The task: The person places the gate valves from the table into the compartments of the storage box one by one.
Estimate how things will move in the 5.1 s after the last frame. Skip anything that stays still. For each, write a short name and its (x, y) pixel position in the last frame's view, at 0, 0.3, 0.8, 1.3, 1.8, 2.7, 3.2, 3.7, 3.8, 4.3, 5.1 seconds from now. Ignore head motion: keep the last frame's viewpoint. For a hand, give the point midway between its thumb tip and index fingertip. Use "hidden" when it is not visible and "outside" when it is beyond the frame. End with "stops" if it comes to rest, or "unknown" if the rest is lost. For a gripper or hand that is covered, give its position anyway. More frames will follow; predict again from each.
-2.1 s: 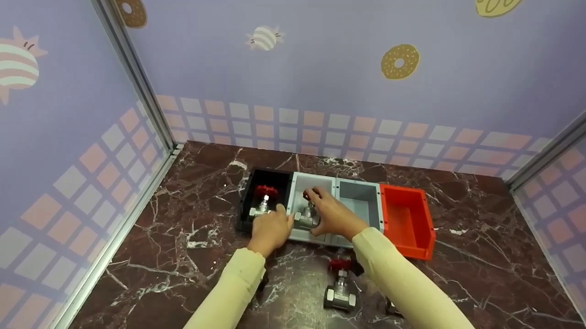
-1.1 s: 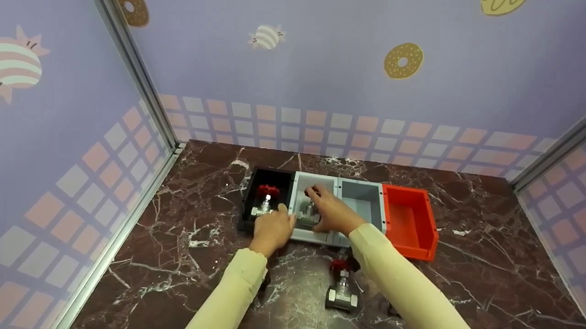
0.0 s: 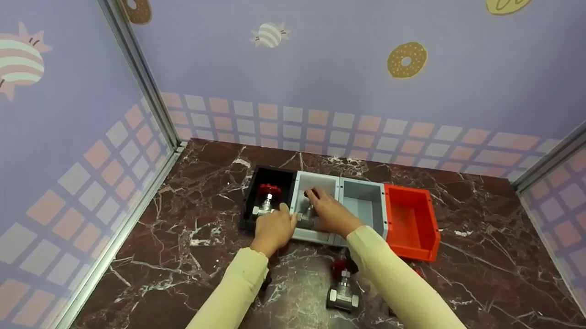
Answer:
left hand: (288, 212) (288, 212) (288, 211) (287, 211) (288, 211) (300, 212) (310, 213) (317, 215) (318, 216) (324, 217) (333, 218)
right hand: (305, 204) (304, 203) (305, 204) (307, 205) (309, 203) (324, 209) (335, 216) (339, 224) (340, 225) (340, 238) (343, 263)

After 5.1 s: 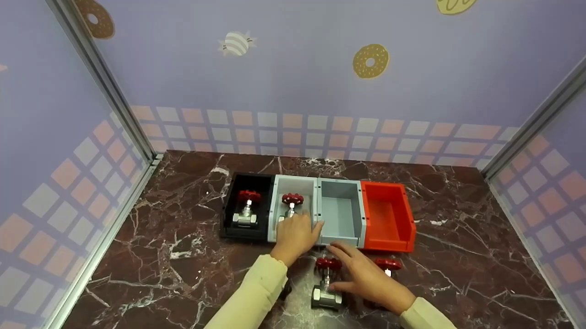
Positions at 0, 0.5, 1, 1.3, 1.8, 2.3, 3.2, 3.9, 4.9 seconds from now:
steel gate valve with red handwheel: (327, 283) (327, 283) (327, 283) (327, 283) (327, 282) (327, 282) (332, 278) (338, 273) (343, 254)
right hand: (325, 262) (324, 274) (325, 280) (324, 281) (323, 280) (322, 280) (329, 273) (333, 268) (340, 249)

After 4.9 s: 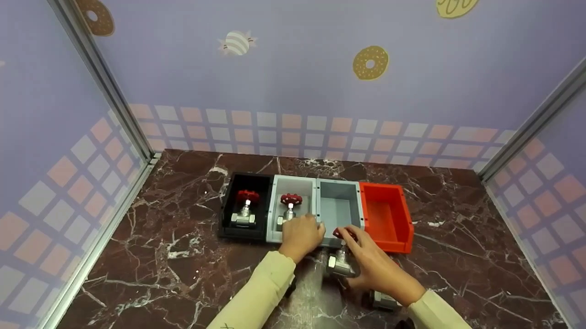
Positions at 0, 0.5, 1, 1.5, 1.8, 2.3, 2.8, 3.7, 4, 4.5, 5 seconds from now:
steel gate valve with red handwheel: (342, 254) (343, 249) (343, 242) (343, 238) (342, 237) (342, 234) (342, 230) (341, 224) (340, 220) (340, 217) (340, 215)
right hand: (339, 250) (339, 245) (339, 238) (340, 235) (338, 232) (338, 230) (337, 227) (337, 219) (337, 216) stops

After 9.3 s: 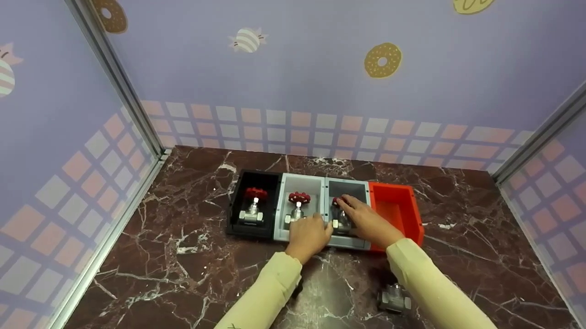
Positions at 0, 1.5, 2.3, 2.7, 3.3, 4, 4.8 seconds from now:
left hand: (321, 220) (327, 216) (344, 218) (352, 220) (361, 225) (371, 228) (370, 227)
right hand: (338, 211) (350, 211) (368, 219) (375, 224) (383, 241) (383, 262) (385, 282)

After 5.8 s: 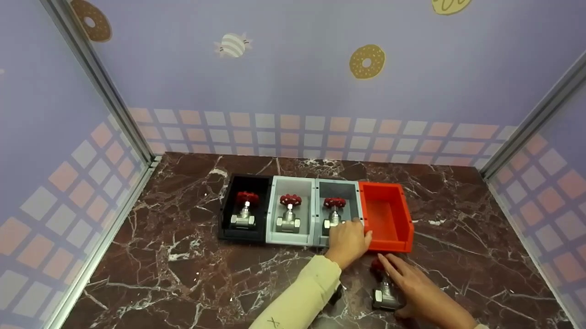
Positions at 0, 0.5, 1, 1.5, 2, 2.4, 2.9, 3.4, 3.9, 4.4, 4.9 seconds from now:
steel gate valve with red handwheel: (386, 285) (386, 283) (388, 281) (391, 273) (393, 265) (393, 259) (393, 253) (392, 249) (392, 244) (390, 238) (388, 232)
right hand: (384, 281) (384, 278) (387, 275) (388, 267) (391, 259) (392, 254) (391, 248) (391, 243) (390, 239) (388, 232) (385, 227)

